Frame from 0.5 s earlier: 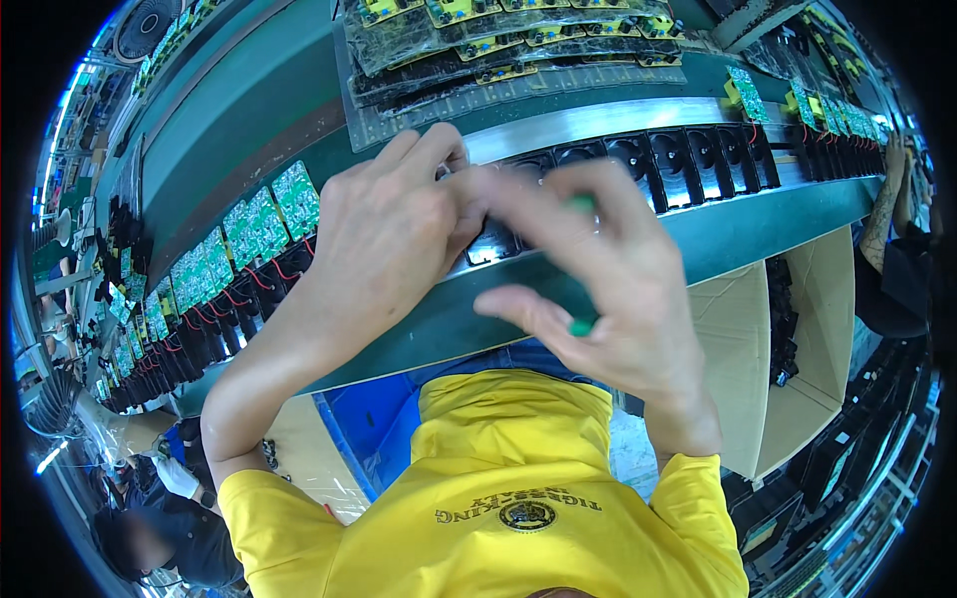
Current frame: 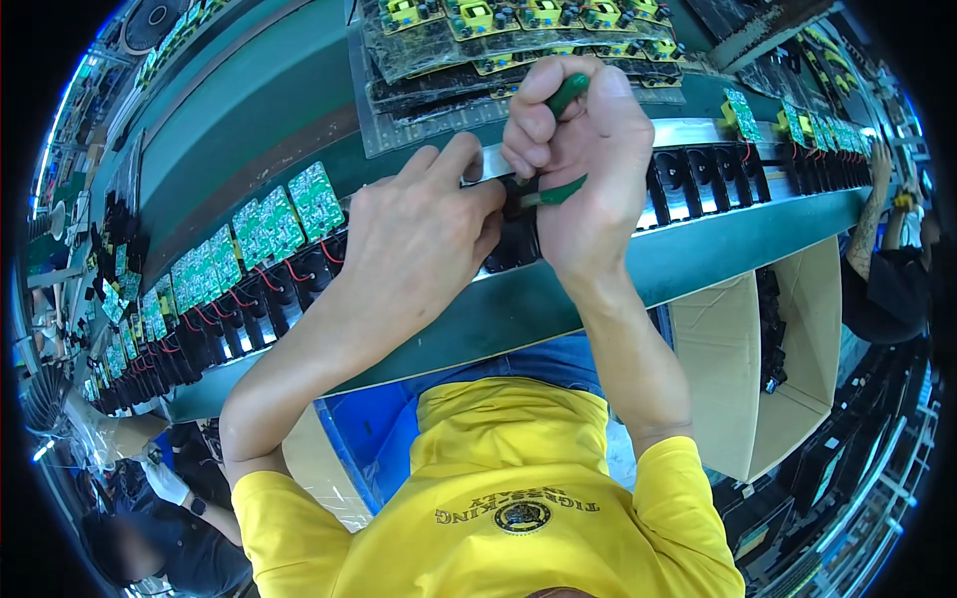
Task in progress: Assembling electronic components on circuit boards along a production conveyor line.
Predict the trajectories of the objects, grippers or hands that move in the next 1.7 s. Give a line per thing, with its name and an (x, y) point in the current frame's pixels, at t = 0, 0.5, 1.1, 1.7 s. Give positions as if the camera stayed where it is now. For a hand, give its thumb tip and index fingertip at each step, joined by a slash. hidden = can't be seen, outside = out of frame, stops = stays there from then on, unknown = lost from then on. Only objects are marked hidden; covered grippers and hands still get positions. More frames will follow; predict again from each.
green-handled pliers: (550, 167) (525, 159) (550, 257) (670, 342)
black plastic housing with wired green circuit board: (490, 202) (502, 195) (486, 225) (401, 227)
left hand: (487, 212)/(479, 210) (495, 214)/(492, 202) (459, 212)/(472, 184) (379, 243)/(416, 185)
right hand: (606, 77)/(521, 88) (564, 61)/(507, 95) (525, 271)/(518, 241) (548, 325)/(603, 185)

